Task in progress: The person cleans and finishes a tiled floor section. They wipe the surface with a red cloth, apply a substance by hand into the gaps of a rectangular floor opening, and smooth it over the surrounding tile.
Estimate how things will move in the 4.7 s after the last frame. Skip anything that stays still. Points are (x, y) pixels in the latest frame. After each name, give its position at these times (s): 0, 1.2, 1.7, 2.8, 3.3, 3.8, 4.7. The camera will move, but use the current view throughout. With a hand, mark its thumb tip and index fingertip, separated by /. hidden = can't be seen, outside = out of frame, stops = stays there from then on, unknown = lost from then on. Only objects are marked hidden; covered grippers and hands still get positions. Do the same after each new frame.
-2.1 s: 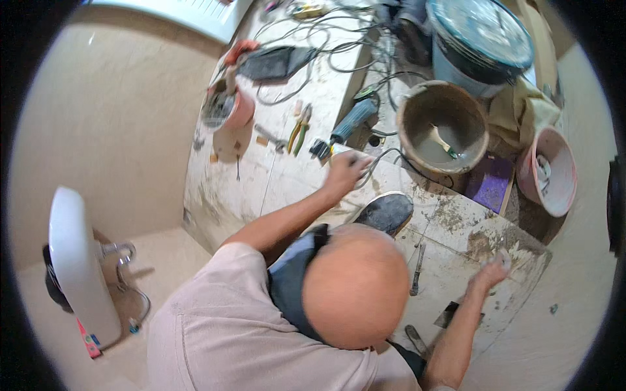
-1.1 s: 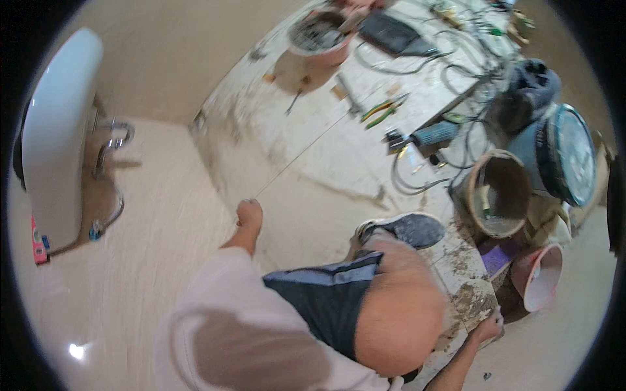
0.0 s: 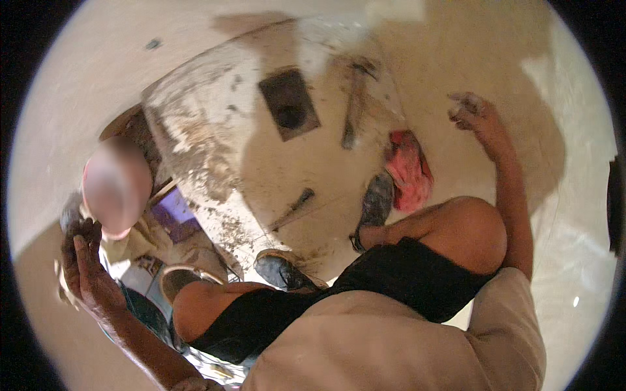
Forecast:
red cloth: (409, 171) (405, 188) (404, 114) (370, 93) (360, 76) (363, 43) (321, 36)
hatchet with wooden handle: (355, 98) (342, 86) (209, 114) (151, 237) (162, 242) (170, 230) (161, 218)
left hand: (75, 240)/(78, 222) (347, 100)/(334, 93) (228, 152)/(215, 143) (188, 269)/(174, 264) (201, 272)/(184, 269) (202, 259)/(184, 251) (194, 250)/(177, 242)
right hand: (459, 113)/(453, 101) (398, 192)/(414, 181) (400, 111)/(398, 99) (355, 104)/(384, 89) (342, 79)/(375, 67) (365, 40)/(373, 30) (318, 32)/(331, 15)

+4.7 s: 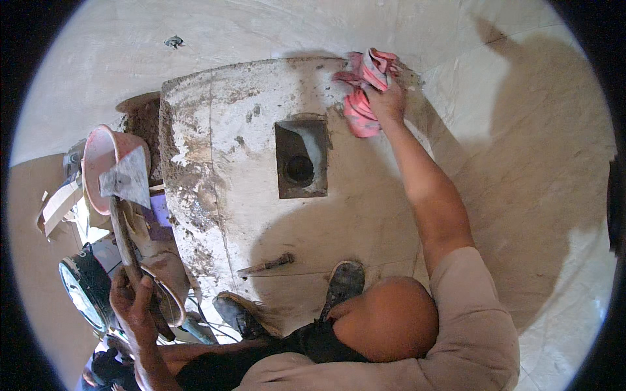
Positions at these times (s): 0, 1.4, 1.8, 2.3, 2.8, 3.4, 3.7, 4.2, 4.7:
red cloth: (366, 90) (192, 93) (142, 102) (208, 215) (241, 241) (372, 180) (408, 140) (335, 98) (199, 161)
hatchet with wooden handle: (125, 239) (68, 303) (74, 348) (79, 359) (76, 337) (77, 294) (76, 288) (72, 287) (71, 298)
left hand: (147, 282)/(136, 265) (90, 332)/(86, 318) (93, 365)/(92, 354) (90, 371)/(87, 353) (89, 353)/(89, 336) (87, 309)/(89, 296) (88, 307)/(90, 295) (81, 302)/(85, 293) (80, 311)/(82, 300)
right hand: (366, 83)/(387, 68) (185, 99)/(195, 77) (137, 76)/(133, 82) (204, 190)/(195, 189) (232, 245)/(227, 213) (369, 151)/(380, 139) (388, 135)/(426, 127) (324, 96)/(341, 69) (192, 163)/(192, 145)

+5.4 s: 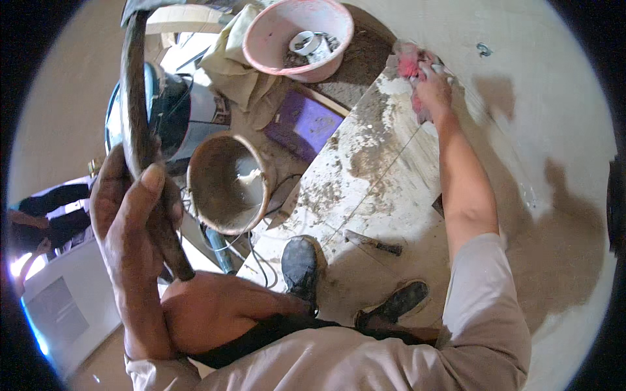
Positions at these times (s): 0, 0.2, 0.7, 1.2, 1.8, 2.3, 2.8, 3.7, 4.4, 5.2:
red cloth: (416, 76) (361, 110) (355, 113) (338, 156) (348, 150) (407, 138) (329, 215) (479, 250) (480, 208) (508, 201)
hatchet with wooden handle: (135, 117) (137, 121) (139, 129) (129, 145) (121, 134) (148, 121) (178, 110) (273, 89) (356, 86) (308, 80)
left hand: (156, 166)/(158, 140) (153, 152)/(161, 127) (159, 157)/(163, 132) (145, 164)/(152, 137) (144, 168)/(149, 144) (166, 167)/(171, 139) (191, 135)/(199, 122) (267, 142)/(267, 124) (348, 128)/(337, 116) (301, 136)/(287, 121)
right hand: (411, 77)/(419, 63) (368, 108)/(374, 88) (353, 124)/(366, 103) (327, 179)/(338, 161) (325, 155)/(338, 129) (426, 120)/(431, 114) (332, 214)/(332, 202) (482, 253)/(483, 251) (478, 207)/(484, 192) (522, 204)/(523, 208)

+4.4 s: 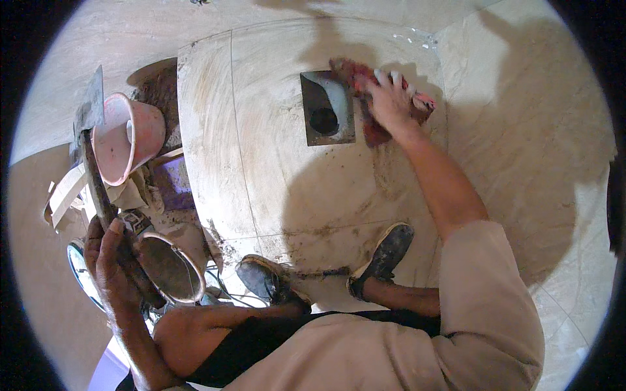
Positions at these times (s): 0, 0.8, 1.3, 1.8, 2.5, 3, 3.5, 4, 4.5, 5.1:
red cloth: (377, 98) (409, 64) (413, 68) (403, 57) (307, 44) (182, 97) (234, 70) (267, 168) (332, 196) (391, 160)
hatchet with wooden handle: (100, 195) (92, 215) (87, 228) (85, 225) (78, 231) (77, 269) (68, 294) (78, 303) (87, 312) (91, 241)
left hand: (114, 222)/(115, 214) (109, 247)/(108, 240) (106, 254)/(106, 248) (105, 257)/(104, 249) (97, 258)/(96, 250) (95, 293)/(98, 281) (100, 322)/(92, 299) (118, 328)/(119, 313) (105, 325)/(105, 312) (111, 265)/(112, 253)
right hand: (374, 100)/(365, 82) (424, 53)/(432, 55) (425, 48)/(433, 48) (409, 43)/(424, 40) (307, 33)/(317, 25) (177, 80)/(173, 66) (226, 87)/(214, 67) (265, 183)/(248, 179) (338, 219)/(318, 209) (380, 179)/(374, 154)

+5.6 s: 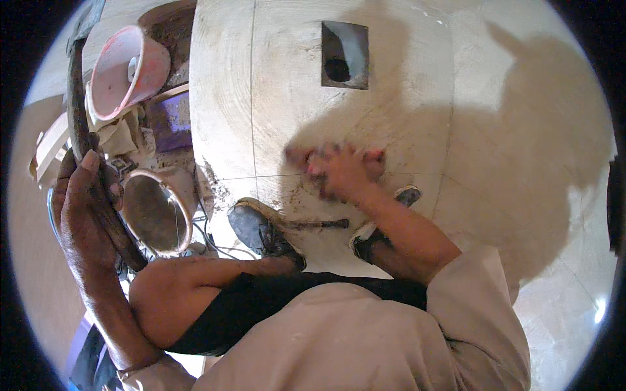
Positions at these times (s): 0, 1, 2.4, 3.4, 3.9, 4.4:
red cloth: (331, 164) (192, 177) (414, 158) (435, 158) (460, 209) (460, 209)
hatchet with wooden handle: (79, 127) (51, 218) (89, 195) (207, 89) (195, 111) (195, 111)
left hand: (92, 157)/(101, 143) (70, 237)/(72, 220) (122, 241)/(114, 223) (220, 105)/(208, 104) (162, 80)/(151, 69) (47, 148)/(67, 97)
right hand: (333, 179)/(319, 161) (220, 143)/(218, 133) (415, 161)/(414, 147) (443, 136)/(447, 130) (246, 26)/(210, 58) (153, 114)/(163, 103)

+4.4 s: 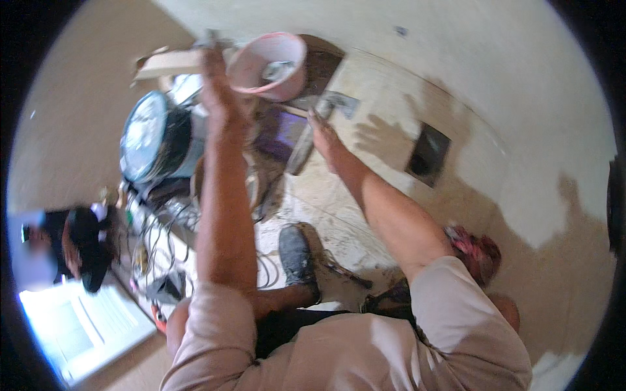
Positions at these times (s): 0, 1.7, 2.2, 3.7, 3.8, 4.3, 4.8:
red cloth: (475, 254) (475, 254) (467, 230) (466, 158) stops
left hand: (228, 55)/(258, 44) (431, 217)/(436, 201) (471, 264)/(481, 256) (447, 159)/(424, 149) stops
right hand: (295, 112)/(298, 111) (484, 153)/(495, 152) stops

